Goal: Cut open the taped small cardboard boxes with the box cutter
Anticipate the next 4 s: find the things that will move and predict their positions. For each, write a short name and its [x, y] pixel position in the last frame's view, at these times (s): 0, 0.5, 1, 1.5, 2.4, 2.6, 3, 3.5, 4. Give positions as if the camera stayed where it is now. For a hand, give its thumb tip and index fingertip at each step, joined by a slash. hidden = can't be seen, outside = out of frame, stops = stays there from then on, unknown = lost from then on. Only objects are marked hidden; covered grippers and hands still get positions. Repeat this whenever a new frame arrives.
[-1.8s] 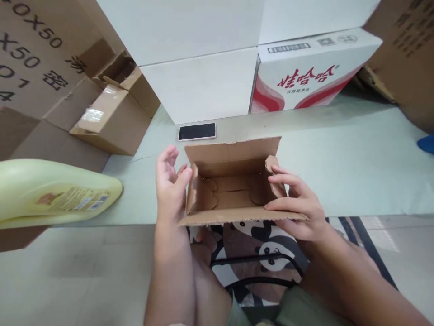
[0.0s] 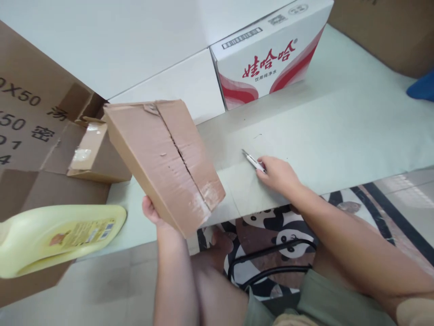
small brown cardboard box: [166, 163] [199, 158] [196, 151] [178, 147] [234, 166] [222, 172] [228, 158] [225, 146] [217, 149]
white box cutter: [256, 163] [255, 163] [240, 181] [240, 198] [259, 154] stops
left hand: [142, 198]/[160, 184] [170, 183]/[181, 172] [173, 179]/[180, 167] [161, 179]/[173, 166] [221, 201]/[217, 173] [196, 190]/[191, 168] [184, 180]/[187, 162] [189, 182]/[194, 169] [217, 192]/[179, 160]
right hand: [259, 169]/[257, 167] [255, 174]/[248, 167] [249, 186]/[244, 199] [250, 195]/[250, 209] [246, 183]/[238, 164] [245, 180]/[240, 163] [245, 189]/[245, 151] [248, 176]/[254, 149] [245, 181]/[243, 151]

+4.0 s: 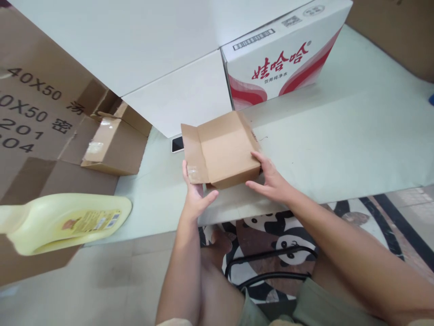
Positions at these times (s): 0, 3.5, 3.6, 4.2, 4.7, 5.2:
small brown cardboard box: [220, 150] [353, 32] stops
small brown cardboard box: [113, 146] [113, 146] [113, 146] [126, 150] [149, 145] [231, 176]
left hand: [218, 192]/[184, 158] [156, 176]/[165, 175] [149, 179]/[158, 178] [88, 222]/[93, 220] [78, 232]/[86, 235] [137, 182]/[165, 171]

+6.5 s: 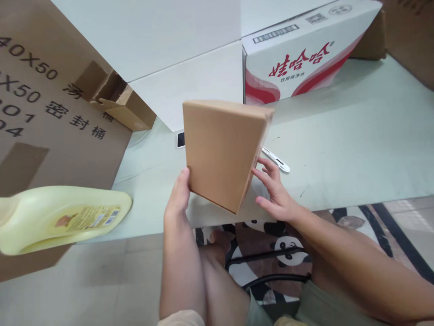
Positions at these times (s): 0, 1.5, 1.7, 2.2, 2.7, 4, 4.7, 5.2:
small brown cardboard box: [224, 152] [230, 157] [232, 156] [233, 155] [232, 153] [233, 151] [222, 147] [247, 138]
white box cutter: [275, 159] [275, 144] [277, 144] [270, 144] [274, 145] [276, 146] [274, 152] [284, 160]
right hand: [255, 201]/[249, 170] [281, 148]/[268, 149] [283, 148]/[269, 148] [277, 152]/[264, 150] [280, 152]/[268, 151] [279, 157]/[270, 149] [270, 165]/[268, 160] [259, 176]/[256, 160]

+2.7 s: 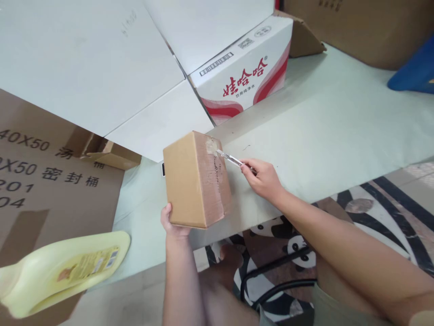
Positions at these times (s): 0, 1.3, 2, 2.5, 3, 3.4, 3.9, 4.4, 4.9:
small brown cardboard box: [196, 179] [197, 178] [188, 176] [200, 167] [197, 172] stops
white box cutter: [235, 161] [241, 159] [244, 163] [252, 170] stops
left hand: [168, 202]/[176, 195] [170, 200]/[176, 192] [159, 202]/[169, 191] [169, 190]/[185, 184] [203, 201]/[191, 189] [193, 202]/[185, 187] [192, 202]/[182, 186] [196, 201]/[187, 186] [195, 200]/[186, 185]
right hand: [242, 166]/[234, 166] [247, 169]/[239, 162] [245, 175]/[243, 170] [231, 192]/[225, 177] [231, 191]/[226, 177] [230, 193]/[226, 179] stops

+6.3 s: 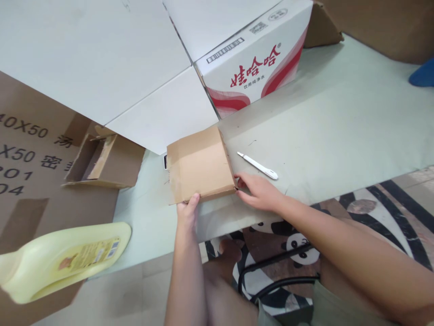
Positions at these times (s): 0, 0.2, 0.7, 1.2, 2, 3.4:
small brown cardboard box: [200, 164] [200, 164] [200, 164] [200, 165] [200, 164] [209, 164]
left hand: [198, 193]/[187, 177] [197, 192]/[187, 177] [196, 192]/[187, 177] [197, 192]/[186, 177] [197, 190]/[184, 175] [208, 198]/[197, 181]
right hand: [237, 192]/[232, 180] [237, 192]/[232, 180] [237, 192]/[232, 180] [238, 193]/[232, 180] [238, 192]/[232, 181] [235, 193]/[229, 170]

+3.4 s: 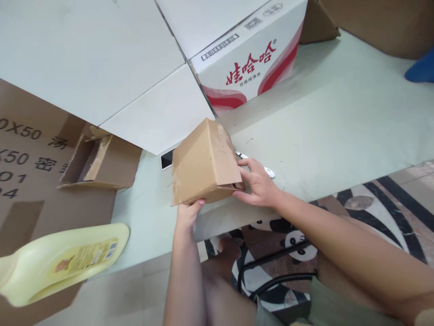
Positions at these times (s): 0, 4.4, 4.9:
right hand: [231, 193]/[225, 169] [264, 173]/[261, 171] [264, 164]/[262, 164]

